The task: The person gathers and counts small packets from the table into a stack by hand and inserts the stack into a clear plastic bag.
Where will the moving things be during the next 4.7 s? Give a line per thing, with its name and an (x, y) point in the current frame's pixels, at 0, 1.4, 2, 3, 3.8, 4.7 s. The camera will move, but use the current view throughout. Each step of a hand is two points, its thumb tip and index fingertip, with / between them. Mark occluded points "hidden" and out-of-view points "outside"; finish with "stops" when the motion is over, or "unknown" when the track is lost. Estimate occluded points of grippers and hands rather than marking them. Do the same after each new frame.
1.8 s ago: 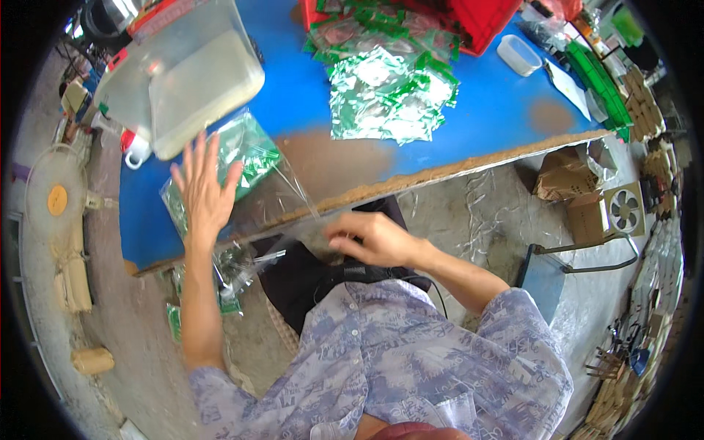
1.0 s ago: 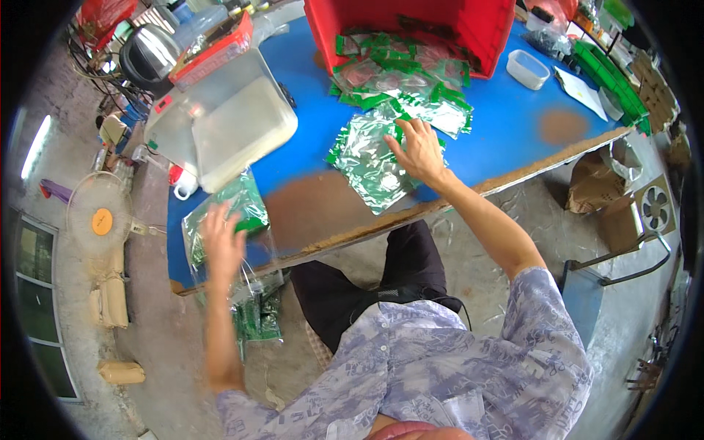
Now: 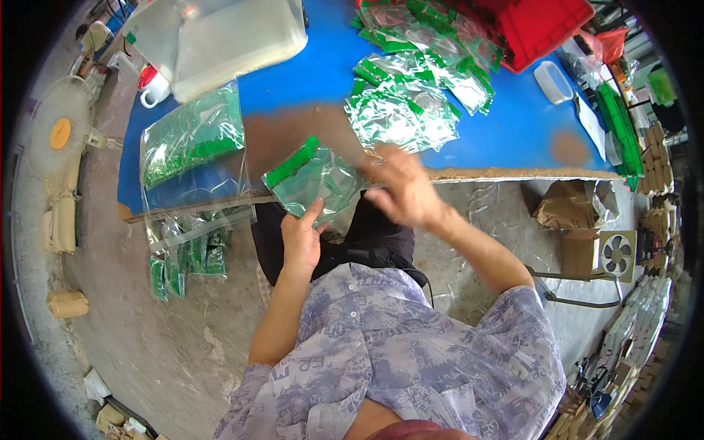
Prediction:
stack of small green and clear packets: (311, 181) (298, 193) (328, 180) (310, 189) (299, 185) (305, 192)
left hand: (317, 200)/(314, 192) (309, 216)/(303, 198) (334, 203)/(331, 187) (315, 216)/(313, 195) (303, 217)/(295, 190) (312, 221)/(307, 200)
right hand: (367, 199)/(367, 162) (323, 169)/(317, 153) (378, 196)/(370, 171) (363, 87)/(378, 79) (341, 105)/(359, 82) (375, 85)/(379, 74)

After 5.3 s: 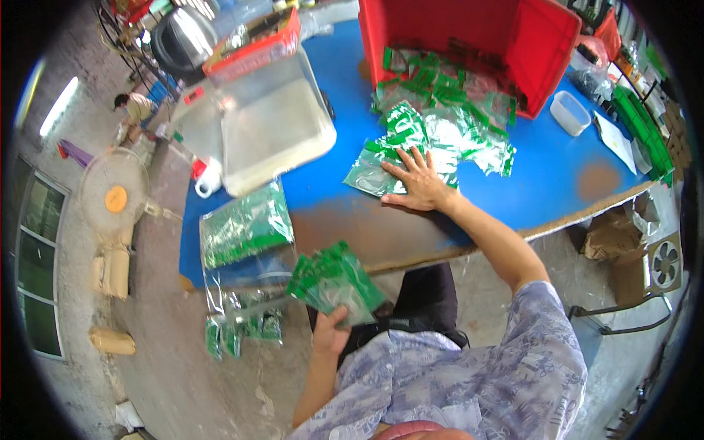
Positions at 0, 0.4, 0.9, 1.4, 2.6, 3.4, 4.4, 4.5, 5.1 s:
stack of small green and clear packets: (337, 286) (333, 275) (347, 272) (324, 281) (365, 210) (344, 240) (348, 274) (348, 273) (350, 279)
pile of loose green and clear packets: (435, 126) (442, 140) stops
left hand: (344, 310)/(337, 287) (345, 301)/(338, 279) (352, 298)/(349, 278) (328, 309)/(330, 287) (380, 250)/(330, 201) (360, 271)/(349, 248) (356, 299)/(351, 276) (355, 300)/(349, 277) (346, 314)/(348, 284)
right hand: (386, 198)/(386, 161) (377, 282)/(369, 256) (384, 251)/(388, 223) (391, 249)/(385, 222) (384, 233)/(386, 190) (385, 238)/(387, 210) (381, 244)/(370, 225) (377, 195)/(386, 168) (393, 269)/(396, 272)

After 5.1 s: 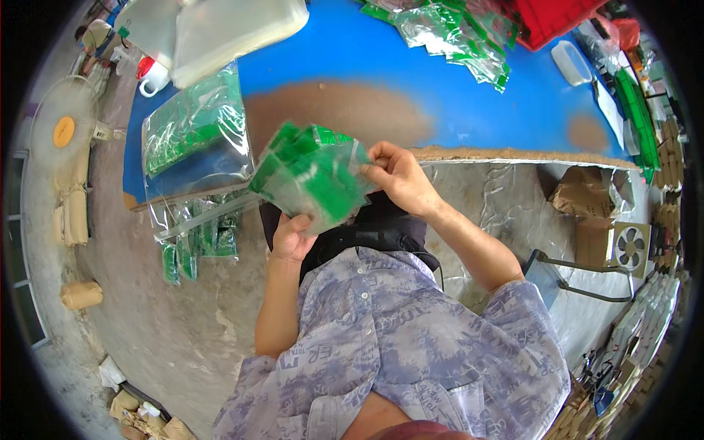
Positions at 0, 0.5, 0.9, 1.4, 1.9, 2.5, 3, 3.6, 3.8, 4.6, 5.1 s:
stack of small green and clear packets: (310, 178) (300, 179) (275, 188) (299, 186) (295, 189) (285, 192) (290, 177) (294, 185) (297, 186) (302, 181) (288, 187)
pile of loose green and clear packets: (451, 31) (451, 31) (451, 31) (451, 31) (451, 31) (414, 41) (428, 19) stops
left hand: (305, 222)/(306, 185) (299, 219)/(294, 185) (269, 228)/(271, 198) (303, 217)/(304, 186) (286, 240)/(286, 206) (285, 235)/(283, 203) (281, 217)/(295, 180) (295, 212)/(296, 187) (298, 215)/(301, 186) (295, 221)/(295, 193) (285, 230)/(284, 199)
right hand: (363, 168)/(366, 171) (386, 50)/(400, 47) (391, 97)/(396, 65) (382, 168)/(348, 149) (439, 36)/(452, 10) (361, 111)/(378, 67) (347, 164)/(340, 164) (361, 138)/(370, 104) (381, 131)/(383, 102) (345, 75)/(353, 65) (315, 64)/(330, 47)

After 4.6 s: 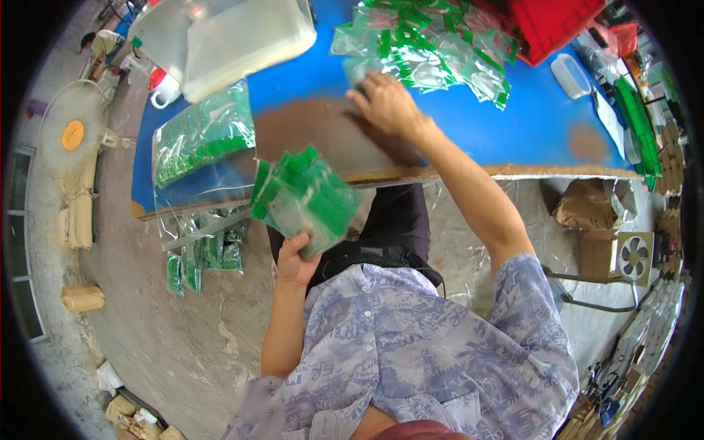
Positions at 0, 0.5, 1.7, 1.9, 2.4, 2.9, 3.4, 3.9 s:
stack of small green and clear packets: (307, 200) (294, 206) (325, 115) (325, 119) (338, 123) (317, 157) (337, 207) (357, 108)
left hand: (300, 239)/(300, 211) (290, 247)/(290, 217) (340, 153)/(294, 94) (341, 157)/(296, 95) (348, 162)/(320, 109) (324, 199)/(319, 147) (314, 209)/(298, 161) (202, 218)/(195, 189)
right hand: (349, 97)/(356, 88) (320, 86)/(334, 69) (335, 154)/(343, 93) (334, 157)/(341, 99) (345, 163)/(353, 103) (376, 133)/(335, 180) (351, 223)/(358, 156) (362, 138)/(408, 81)

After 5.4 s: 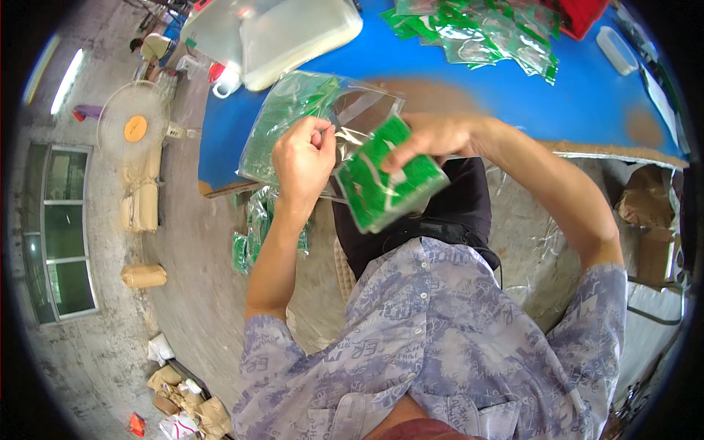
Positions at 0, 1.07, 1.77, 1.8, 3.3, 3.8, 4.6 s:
clear plastic bag of green packets: (313, 132) (324, 131) (344, 114) (343, 114) (366, 141) (348, 128) (359, 118)
stack of small green and clear packets: (389, 176) (321, 119) (337, 104) (334, 103) hidden hidden hidden
left hand: (330, 128)/(325, 128) (250, 116)/(262, 107) (273, 106)/(290, 92) (276, 104)/(291, 90) (356, 122)/(352, 75) (329, 201)/(292, 187) (284, 113)/(274, 108)
right hand: (385, 164)/(380, 154) (310, 104)/(335, 92) (335, 97)/(366, 85) (339, 100)/(368, 82) (392, 162)/(376, 143) (380, 176)/(363, 156) (354, 220)/(354, 212)

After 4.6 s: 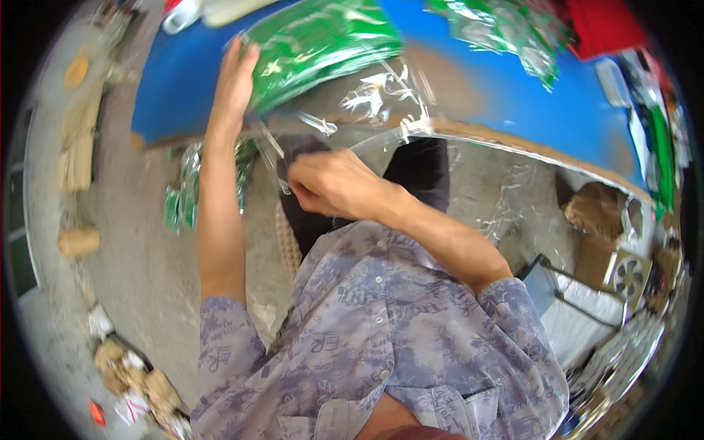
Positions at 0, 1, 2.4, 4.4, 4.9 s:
clear plastic bag of green packets: (333, 71) (338, 65) (324, 22) (164, 226) (197, 179)
left hand: (245, 52)/(232, 47) (264, 147)/(276, 133) (184, 19)/(203, 21) (212, 234)/(214, 216) (216, 200)/(238, 188)
right hand: (312, 191)/(313, 182) (447, 120)/(438, 107) outside (494, 306)/(444, 338) (488, 350)/(430, 365)

